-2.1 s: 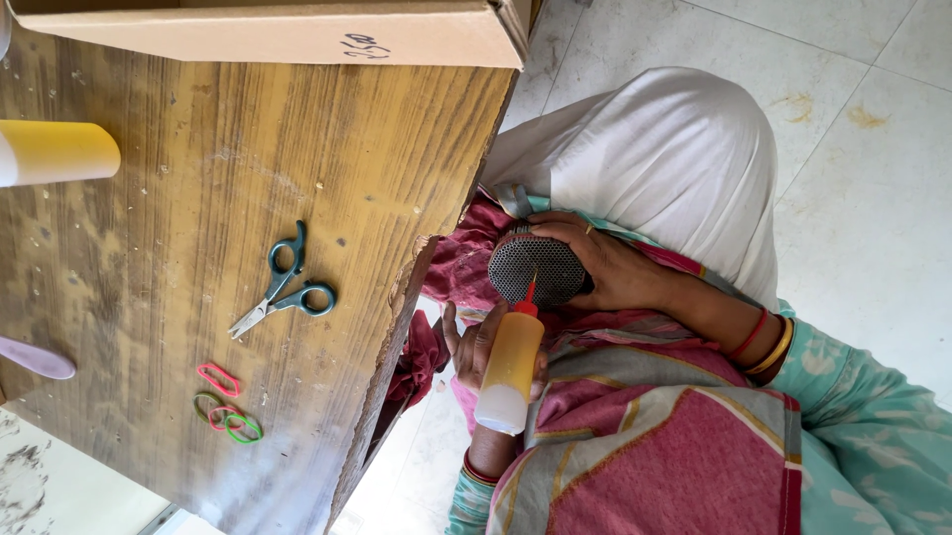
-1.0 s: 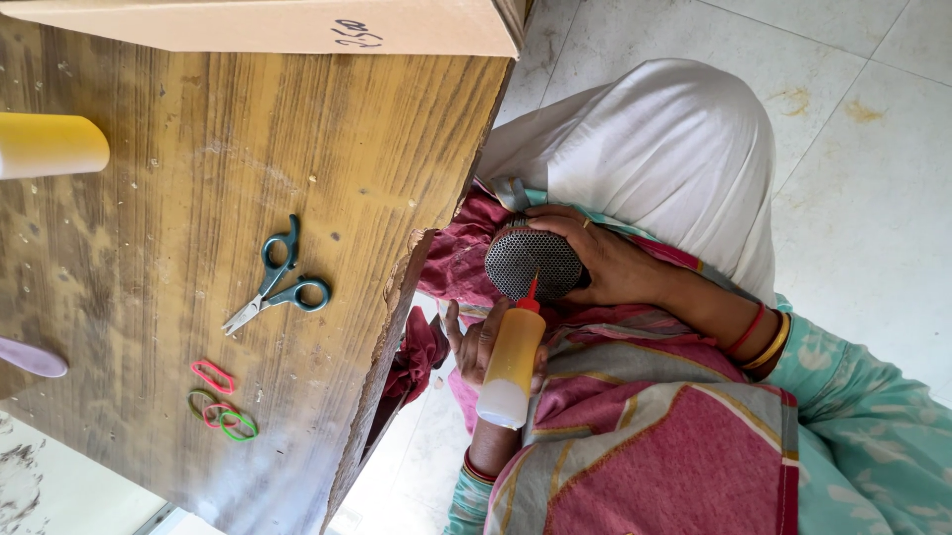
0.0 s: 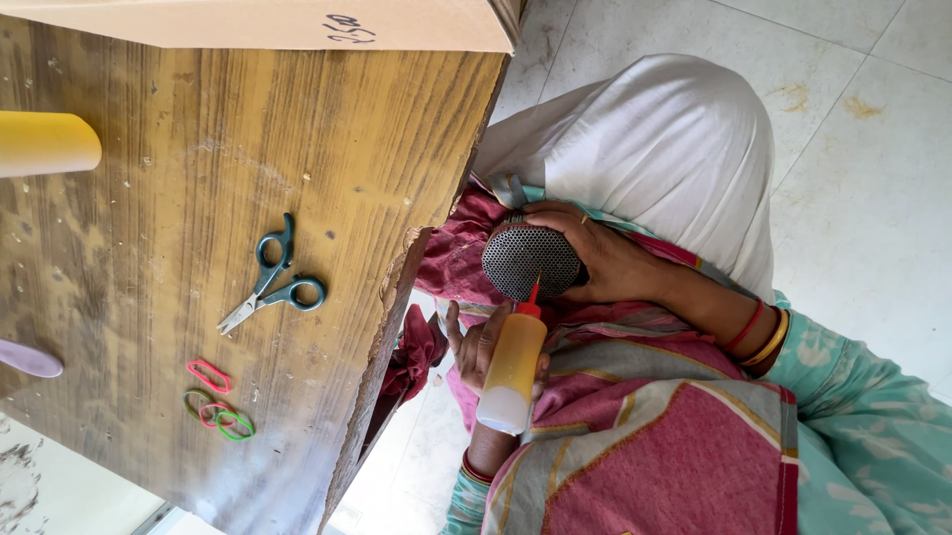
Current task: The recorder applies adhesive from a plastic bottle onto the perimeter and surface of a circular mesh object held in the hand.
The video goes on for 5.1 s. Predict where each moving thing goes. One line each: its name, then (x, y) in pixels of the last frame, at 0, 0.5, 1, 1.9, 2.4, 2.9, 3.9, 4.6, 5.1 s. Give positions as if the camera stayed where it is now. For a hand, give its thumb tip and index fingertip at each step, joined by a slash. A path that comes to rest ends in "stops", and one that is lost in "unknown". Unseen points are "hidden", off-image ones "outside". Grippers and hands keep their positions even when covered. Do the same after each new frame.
small squeeze bottle of yellow glue with red nozzle: (513, 367) (514, 371) (517, 372) (520, 375) (523, 378) (526, 376) (525, 378) (497, 365) (486, 337)
left hand: (546, 350)/(504, 307) (551, 355)/(505, 310) (553, 356)/(507, 312) (555, 357)/(511, 316) (557, 359)/(514, 318) (561, 358)/(515, 317) (561, 362)/(517, 323) (530, 351)/(495, 312) (517, 316)/(480, 287)

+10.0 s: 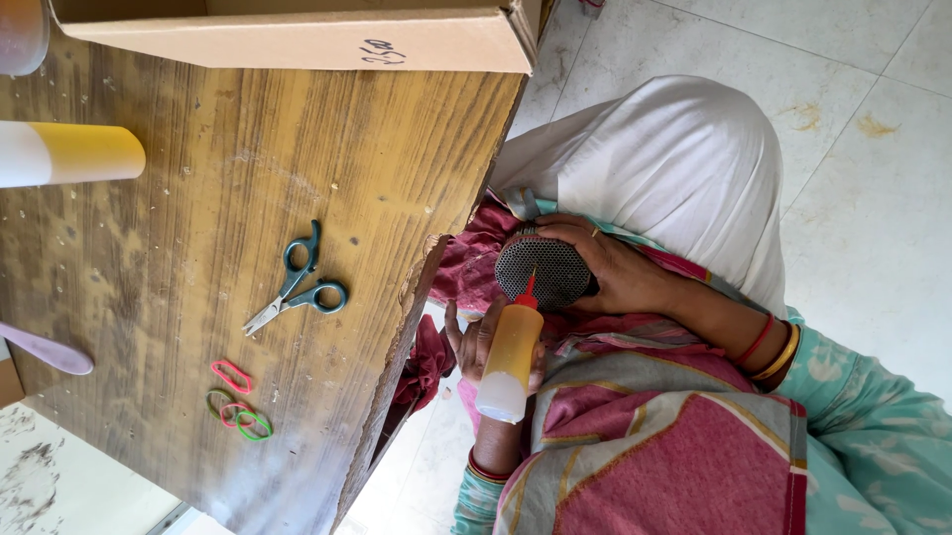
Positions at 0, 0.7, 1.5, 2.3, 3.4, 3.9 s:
small squeeze bottle of yellow glue with red nozzle: (510, 358) (514, 357) (514, 364) (516, 362) (532, 362) (531, 365)
left hand: (541, 341)/(505, 311) (545, 341)/(508, 307) (547, 346)/(509, 311) (547, 347)/(508, 311) (562, 344)/(520, 302) (564, 349)/(519, 305)

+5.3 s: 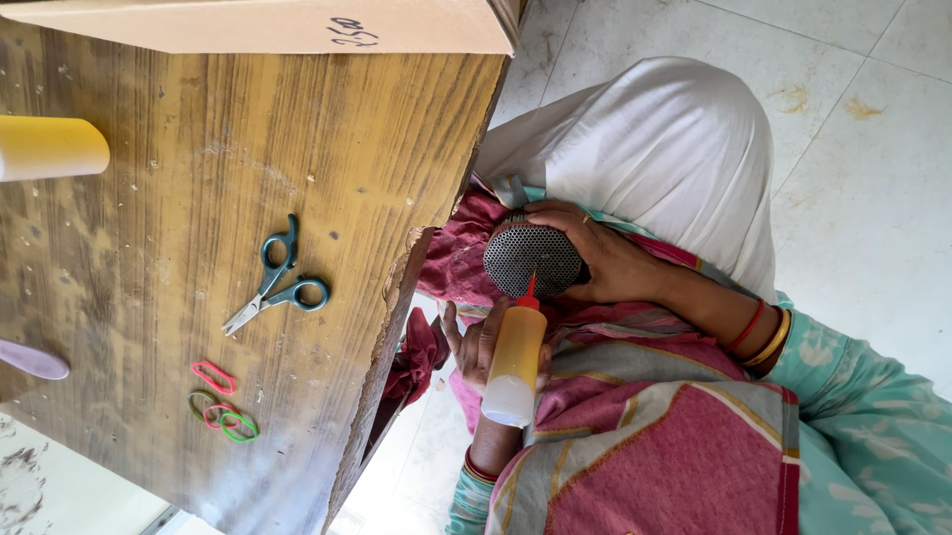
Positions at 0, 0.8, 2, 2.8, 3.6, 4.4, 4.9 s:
small squeeze bottle of yellow glue with red nozzle: (516, 361) (515, 367) (519, 368) (522, 373) (522, 379) stops
left hand: (546, 342)/(505, 309) (548, 348)/(505, 312) (551, 351)/(506, 309) (556, 357)/(509, 316) (555, 362)/(511, 321) stops

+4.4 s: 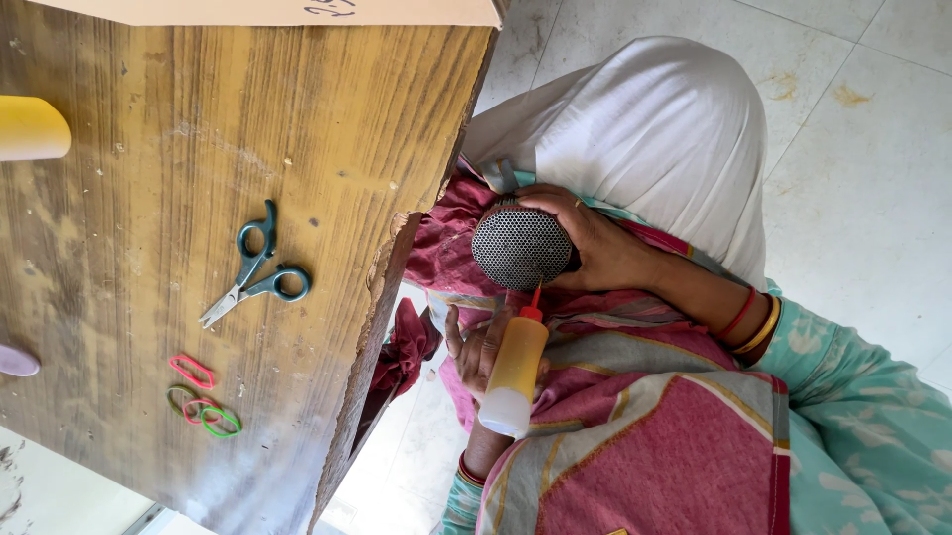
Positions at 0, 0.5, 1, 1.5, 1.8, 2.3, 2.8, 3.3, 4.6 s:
small squeeze bottle of yellow glue with red nozzle: (515, 372) (517, 374) (507, 374) (470, 324) (474, 322) (475, 327) (472, 327) (478, 328) (482, 330)
left hand: (550, 355)/(504, 311) (551, 357)/(506, 314) (538, 359)/(503, 314) (504, 306)/(468, 276) (503, 299)/(463, 270) (505, 305)/(463, 271) (503, 306)/(468, 276) (506, 306)/(470, 277) (512, 309)/(478, 280)

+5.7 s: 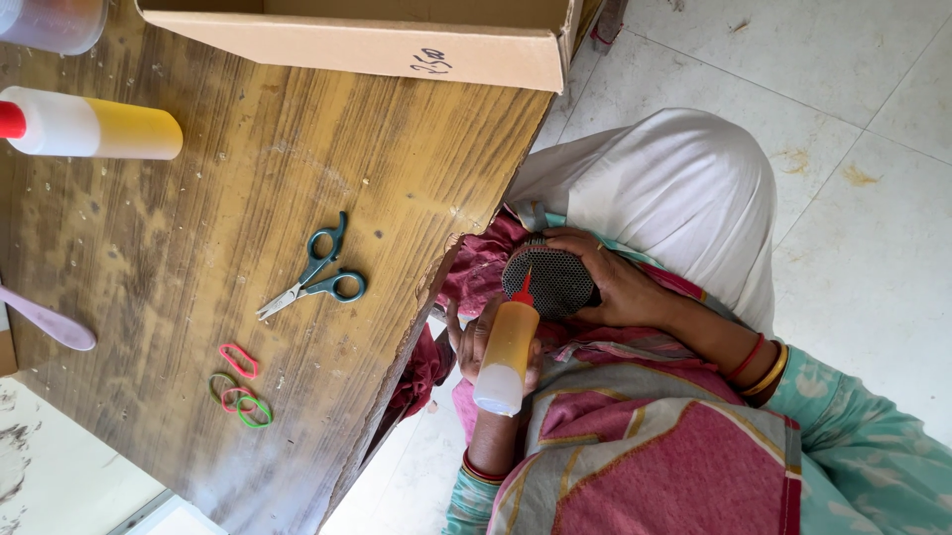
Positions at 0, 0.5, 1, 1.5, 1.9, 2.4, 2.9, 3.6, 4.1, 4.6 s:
small squeeze bottle of yellow glue with red nozzle: (507, 354) (507, 358) (508, 360) (510, 361) (510, 363) (512, 366) stops
left hand: (536, 337)/(508, 309) (537, 341)/(507, 312) (537, 343)/(510, 314) (539, 344)/(512, 314) (540, 348)/(511, 317) (541, 350)/(514, 319) (545, 351)/(515, 320) stops

